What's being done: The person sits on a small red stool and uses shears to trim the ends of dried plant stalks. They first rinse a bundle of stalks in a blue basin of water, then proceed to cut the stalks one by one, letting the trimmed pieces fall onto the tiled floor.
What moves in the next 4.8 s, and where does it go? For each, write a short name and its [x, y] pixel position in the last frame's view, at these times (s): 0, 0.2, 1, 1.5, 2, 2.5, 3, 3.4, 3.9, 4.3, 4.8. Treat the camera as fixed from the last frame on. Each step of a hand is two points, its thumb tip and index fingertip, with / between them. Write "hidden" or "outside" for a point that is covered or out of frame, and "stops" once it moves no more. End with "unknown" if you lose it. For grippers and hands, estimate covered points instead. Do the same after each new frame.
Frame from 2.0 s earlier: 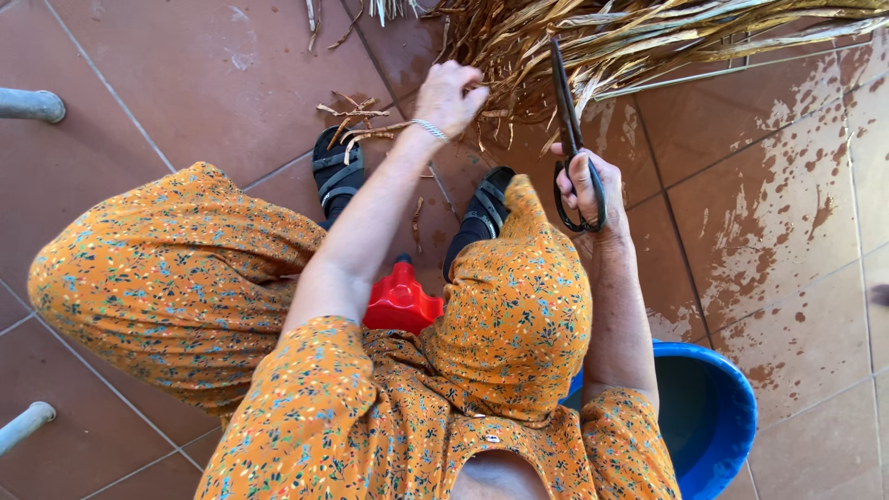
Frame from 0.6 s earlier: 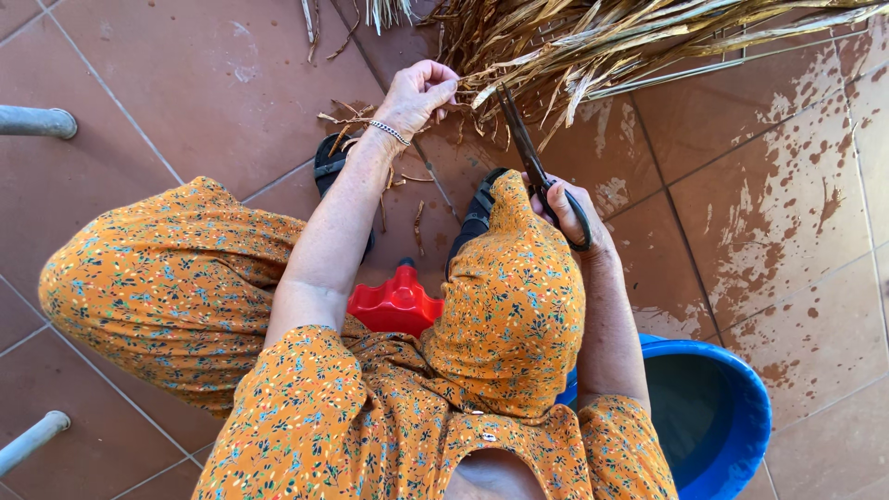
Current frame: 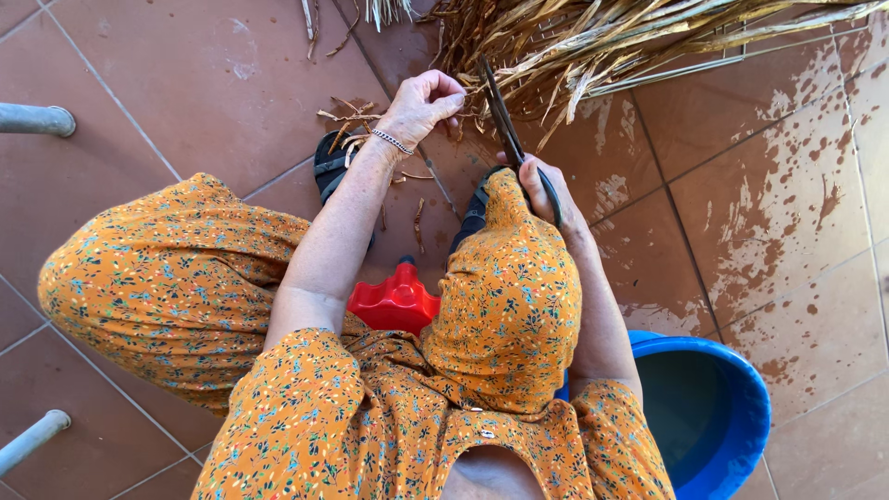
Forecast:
black metal shears: [518, 156] [513, 138] [499, 147] [553, 155] [563, 172] [558, 171] [536, 165] [539, 167] [529, 148] [544, 151] [499, 162]
single dried stalk: hidden hidden hidden hidden hidden [542, 52] [536, 61] [540, 60] [550, 63] [529, 68] [517, 75]
left hand: [460, 97]/[459, 95] [458, 96]/[457, 94] [429, 101]/[425, 90] [401, 117]/[408, 114] [491, 98]/[492, 83] [478, 79]/[482, 79] [465, 101]/[475, 76] [475, 78]/[480, 77] [490, 90]/[490, 89] [456, 73]/[461, 72] [438, 105]/[433, 93]
right hand: [527, 160]/[504, 157] [517, 146]/[496, 153] [507, 160]/[490, 164] [560, 160]/[531, 170] [579, 169]/[540, 183] [570, 180]/[540, 179] [550, 176]/[524, 175] [549, 183]/[526, 180] [538, 161]/[515, 154] [546, 170]/[524, 164] [509, 174]/[493, 168]

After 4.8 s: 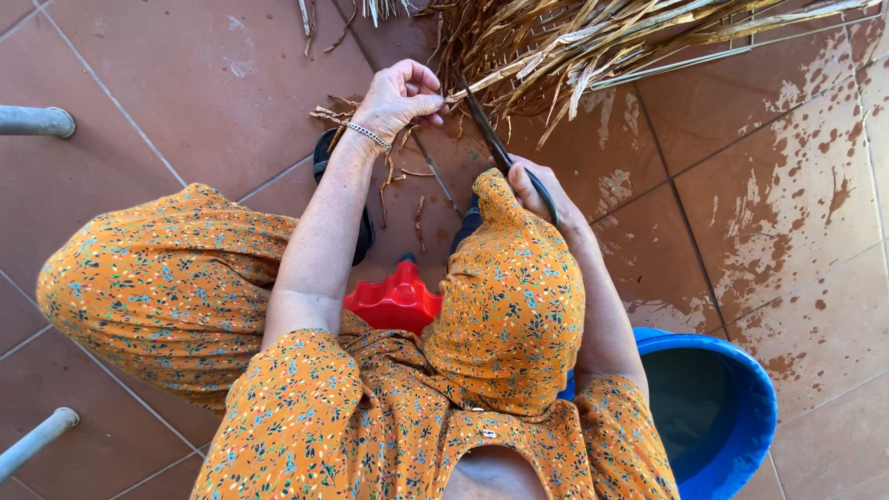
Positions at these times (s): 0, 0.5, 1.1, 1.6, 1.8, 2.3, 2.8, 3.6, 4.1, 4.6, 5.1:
black metal shears: [503, 156] [531, 140] [579, 164] [535, 177] [519, 166] [533, 142] [575, 160] [512, 166] [505, 157] [571, 158] [564, 171]
left hand: [440, 98]/[435, 85] [416, 125]/[416, 109] [497, 84]/[494, 66] [458, 106]/[459, 106] [452, 112]/[452, 117] [434, 135]/[434, 124] [483, 81]/[498, 58] [441, 108]/[442, 117] [439, 123]/[440, 131] [463, 110]/[475, 77] [483, 131]/[482, 119]
right hand: [513, 167]/[497, 162] [544, 147]/[512, 160] [603, 160]/[551, 173] [546, 190]/[529, 189] [528, 177]/[517, 179] [541, 151]/[520, 161] [596, 157]/[550, 173] [522, 188]/[517, 177] [506, 171]/[501, 174] [583, 158]/[548, 171] [578, 188]/[549, 184]

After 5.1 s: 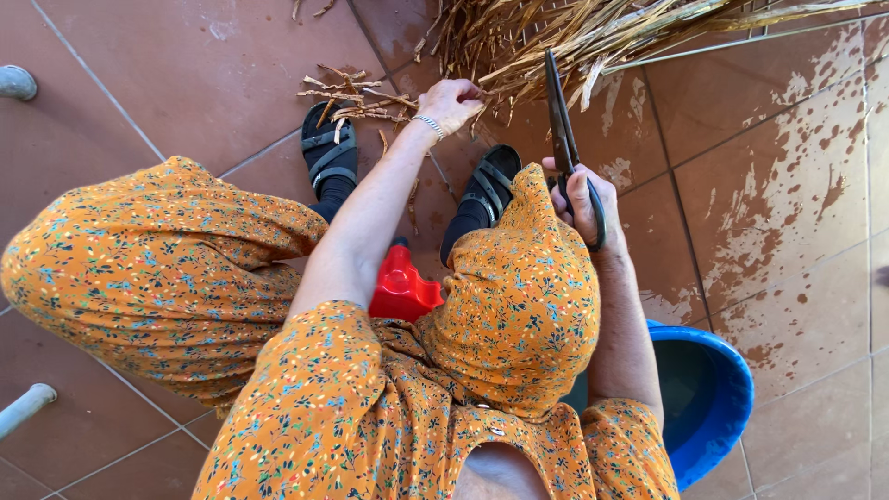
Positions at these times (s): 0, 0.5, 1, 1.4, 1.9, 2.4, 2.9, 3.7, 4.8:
black metal shears: [567, 153] [528, 150] [563, 142] [581, 153] [530, 158] [525, 148] [511, 143] [586, 121] [592, 155]
left hand: [482, 105]/[482, 91] [466, 108]/[473, 109] [433, 135]/[433, 112] [507, 107]/[497, 90] [444, 94]/[445, 99] [440, 74]/[438, 82] [438, 77]/[439, 89] [486, 96]/[491, 46] [527, 60]/[517, 44]
right hand: [580, 172]/[549, 165] [540, 166]/[528, 161] [555, 160]/[547, 156] [584, 170]/[566, 162] [542, 177]/[528, 171] [542, 159]/[534, 180] [526, 156]/[521, 175] [589, 108]/[560, 132] [598, 152]/[570, 167]

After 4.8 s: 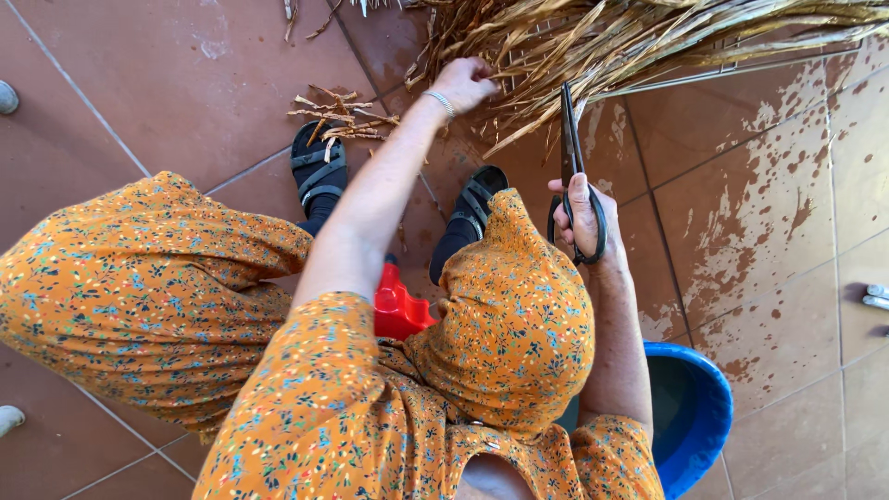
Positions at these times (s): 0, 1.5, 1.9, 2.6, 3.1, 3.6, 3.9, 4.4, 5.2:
black metal shears: [574, 178] [547, 161] [544, 159] [505, 160] [503, 143] [549, 157] [548, 162] [529, 159] [539, 136]
left hand: [511, 85]/[501, 70] [505, 80]/[499, 51] [447, 82]/[460, 89] [430, 95]/[430, 95] [427, 117]/[426, 111] [440, 83]/[437, 70] [476, 54]/[473, 29] [458, 71]/[466, 70] [457, 119]/[459, 114]
right hand: [579, 176]/[553, 189] [552, 168]/[532, 184] [553, 164]/[527, 174] [517, 167]/[499, 163] [507, 154]/[492, 160] [561, 148]/[530, 167] [557, 157]/[529, 173] [541, 170]/[518, 161] [556, 147]/[523, 152]

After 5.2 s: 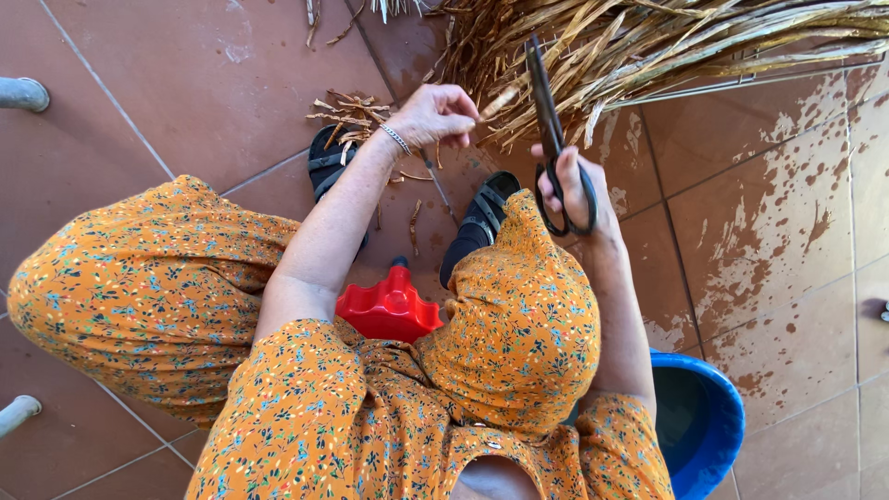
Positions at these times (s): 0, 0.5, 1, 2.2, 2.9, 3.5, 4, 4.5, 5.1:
black metal shears: [553, 143] [579, 148] [556, 143] [583, 148] [618, 177] [620, 179] [617, 179] [611, 178] [621, 160]
bundle of dried stalks: [625, 42] [625, 42] [625, 42] [625, 42] [703, 30] [652, 49] stops
left hand: [470, 124]/[473, 119] [510, 16]/[503, 6] [501, 45]/[498, 53] outside outside [595, 55]/[599, 35] [591, 48]/[587, 37] [595, 50]/[586, 55] [534, 95]/[528, 96]
right hand: [570, 154]/[536, 158] [599, 150]/[554, 160] [575, 151]/[540, 146] [595, 156]/[559, 156] [634, 191]/[591, 176] [639, 200]/[594, 173] [634, 198]/[592, 173] [637, 201]/[588, 172] [629, 173]/[586, 162]

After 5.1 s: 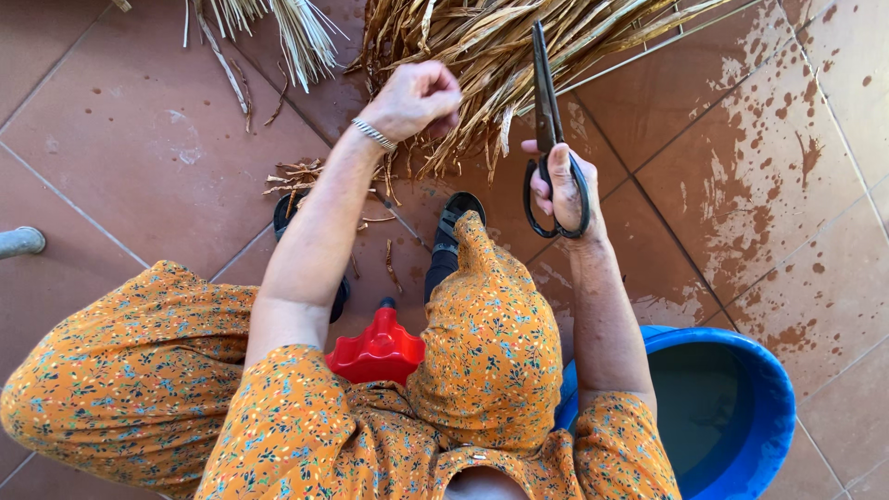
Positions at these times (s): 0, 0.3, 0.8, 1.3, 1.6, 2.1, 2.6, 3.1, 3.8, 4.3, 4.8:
black metal shears: [551, 139] [535, 156] [534, 170] [498, 154] [499, 146] [519, 110] [503, 95] [506, 82] [524, 102] [516, 106] [503, 156]
left hand: [457, 103]/[453, 106] [416, 125]/[413, 120] [455, 83]/[449, 83] [435, 105]/[440, 104] [429, 116]/[430, 113] [452, 30]/[435, 23] [436, 45]/[441, 45] [409, 29]/[412, 26] [362, 94]/[362, 85] [419, 92]/[414, 87] [406, 114]/[408, 106]
right hand: [558, 148]/[524, 151] [548, 160]/[518, 165] [549, 179]/[519, 175] [507, 158]/[485, 161] [496, 157]/[488, 159] [523, 119]/[509, 120] [502, 100]/[495, 114] [504, 91]/[494, 100] [532, 109]/[513, 114] [528, 119]/[507, 122] [512, 162]/[501, 166]

